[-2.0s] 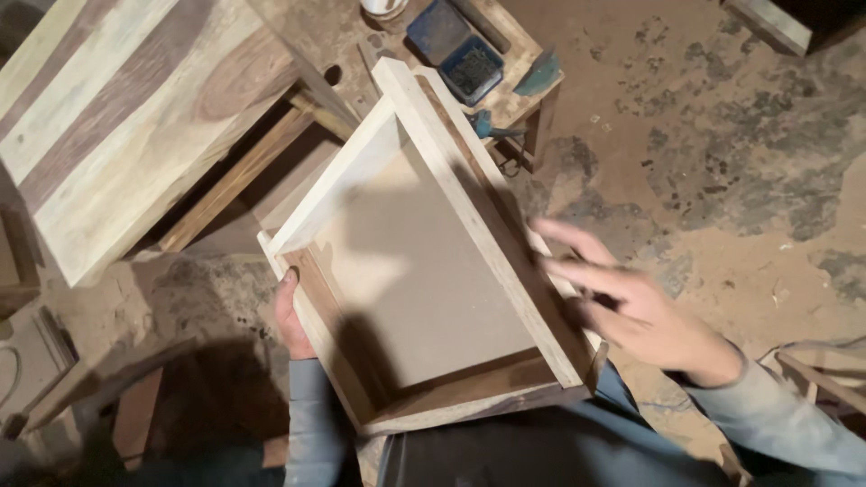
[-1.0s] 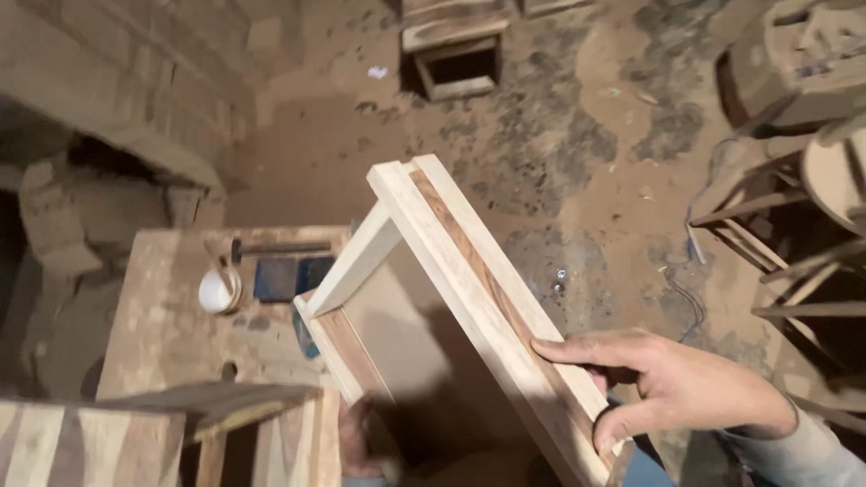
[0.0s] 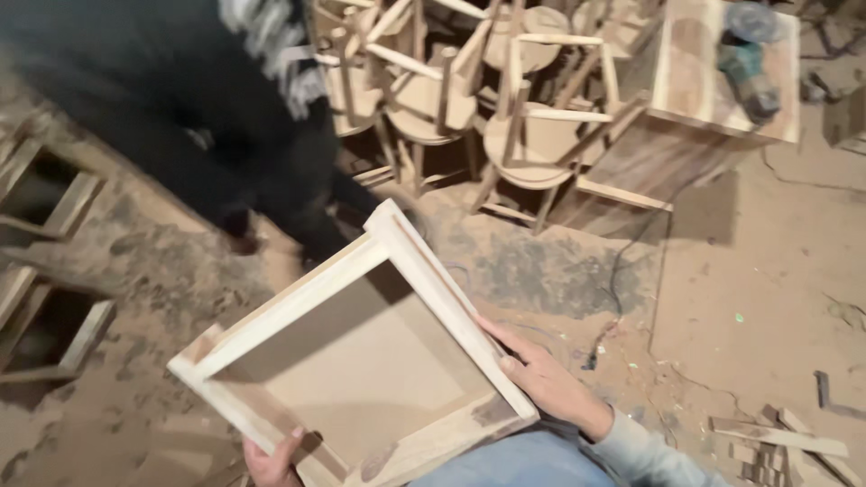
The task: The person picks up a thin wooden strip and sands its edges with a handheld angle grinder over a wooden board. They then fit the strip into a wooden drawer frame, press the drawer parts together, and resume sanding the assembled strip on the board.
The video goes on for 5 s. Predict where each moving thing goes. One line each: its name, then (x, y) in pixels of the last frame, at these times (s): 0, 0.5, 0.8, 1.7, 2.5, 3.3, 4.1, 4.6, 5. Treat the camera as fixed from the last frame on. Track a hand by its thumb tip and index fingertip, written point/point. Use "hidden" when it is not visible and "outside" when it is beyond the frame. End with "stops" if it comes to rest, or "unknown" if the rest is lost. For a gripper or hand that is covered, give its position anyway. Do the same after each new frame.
light wooden drawer: (355, 358) (604, 248) (696, 226) (616, 48) outside (727, 35) (745, 19) outside outside
thin dark wooden strip: (453, 300) hidden hidden hidden outside (746, 31) (752, 13) outside outside
left hand: (299, 425)/(267, 395) (538, 264)/(519, 225) (622, 210)/(612, 167) (558, 42)/(553, 13) (592, 27)/(592, 19) (681, 71)/(658, 70) (696, 48)/(671, 60) outside outside
right hand: (502, 363)/(482, 320) (701, 290)/(689, 263) (776, 279)/(763, 268) (674, 84)/(670, 78) outside (784, 3)/outside (797, 7)/outside outside outside

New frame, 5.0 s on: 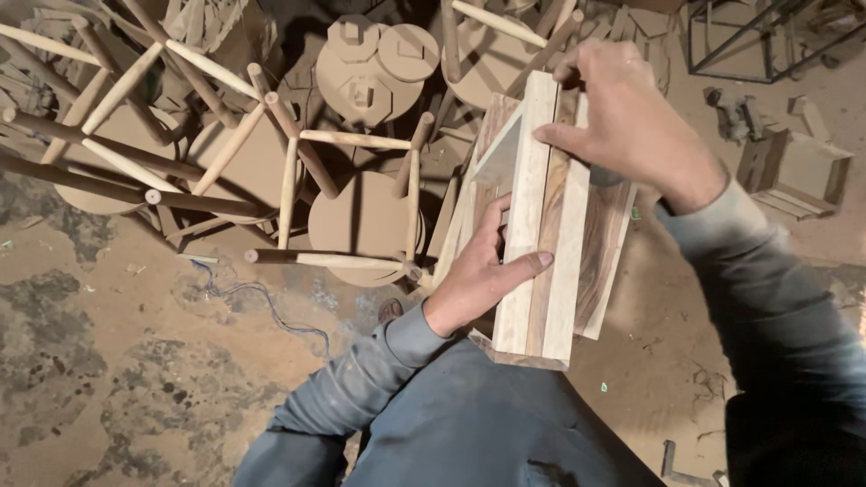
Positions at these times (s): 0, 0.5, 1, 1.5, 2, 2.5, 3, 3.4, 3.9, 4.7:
light wooden drawer: (533, 223) (531, 218) (532, 219) (539, 224) (555, 224) (593, 227) (669, 246) (711, 250) (693, 245) (679, 247)
thin dark wooden strip: (551, 219) (593, 182) (555, 213) (552, 225) (562, 225) (597, 228) (673, 238) (721, 246) (708, 244) (685, 246)
teal angle grinder: hidden hidden hidden hidden hidden (626, 266) (761, 481) outside outside (835, 409)
left hand: (548, 259)/(529, 196) (537, 263)/(522, 203) (536, 258)/(529, 214) (548, 301)/(528, 217) (563, 274)/(550, 238) (584, 263)/(583, 230) (640, 250)/(637, 243) (609, 243)/(665, 190) (567, 295)/(603, 229) (563, 271)/(616, 229)
right hand: (541, 133)/(569, 79) (644, 21)/(626, 70) (554, 100)/(567, 96) (545, 124)/(568, 84) (556, 224)/(570, 195) (614, 278)/(603, 262) (782, 485)/(756, 446) outside outside/(748, 469) (830, 438)/outside

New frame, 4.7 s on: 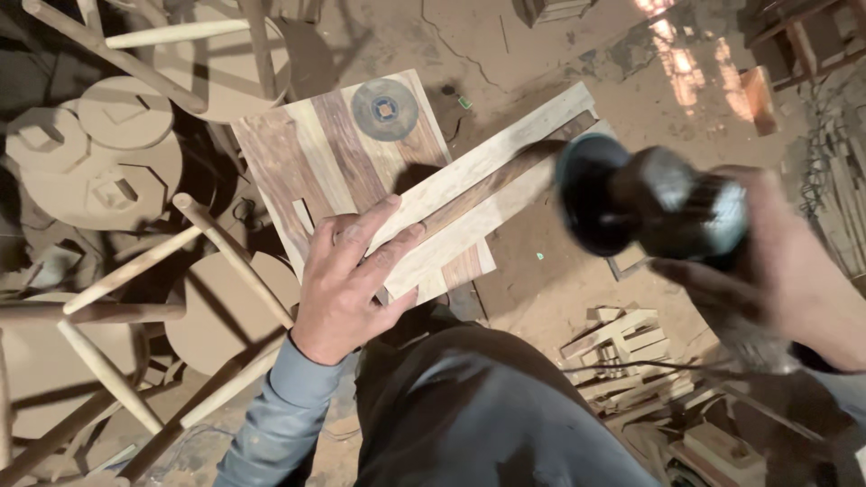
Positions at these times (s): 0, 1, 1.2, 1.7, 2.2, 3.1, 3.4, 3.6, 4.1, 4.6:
light wooden drawer: (480, 196) (475, 191) (464, 198) (458, 197) (481, 185) (545, 136) (533, 148) (509, 164) (463, 191) (467, 189)
thin dark wooden strip: (484, 192) (490, 181) (475, 191) (472, 190) (493, 174) (576, 115) (537, 148) (511, 162) (437, 208) (467, 189)
teal angle grinder: (677, 216) (690, 149) (633, 162) (630, 156) (690, 135) (707, 195) (704, 167) (671, 142) (556, 160) (639, 132)
left hand: (408, 285)/(416, 227) (410, 286)/(417, 222) (412, 282)/(418, 219) (412, 283)/(416, 218) (405, 284)/(411, 219) (553, 223)/(561, 110) (493, 275)/(493, 161) (441, 315)/(436, 207) (387, 291)/(373, 242) (378, 276)/(375, 246)
right hand: (684, 262)/(722, 185) (672, 197)/(727, 119) (626, 226)/(636, 153) (628, 217)/(669, 108) (684, 186)/(736, 114) (699, 215)/(722, 176) (685, 209)/(687, 165) (658, 202)/(661, 153) (564, 217)/(577, 119) (637, 187)/(674, 96)

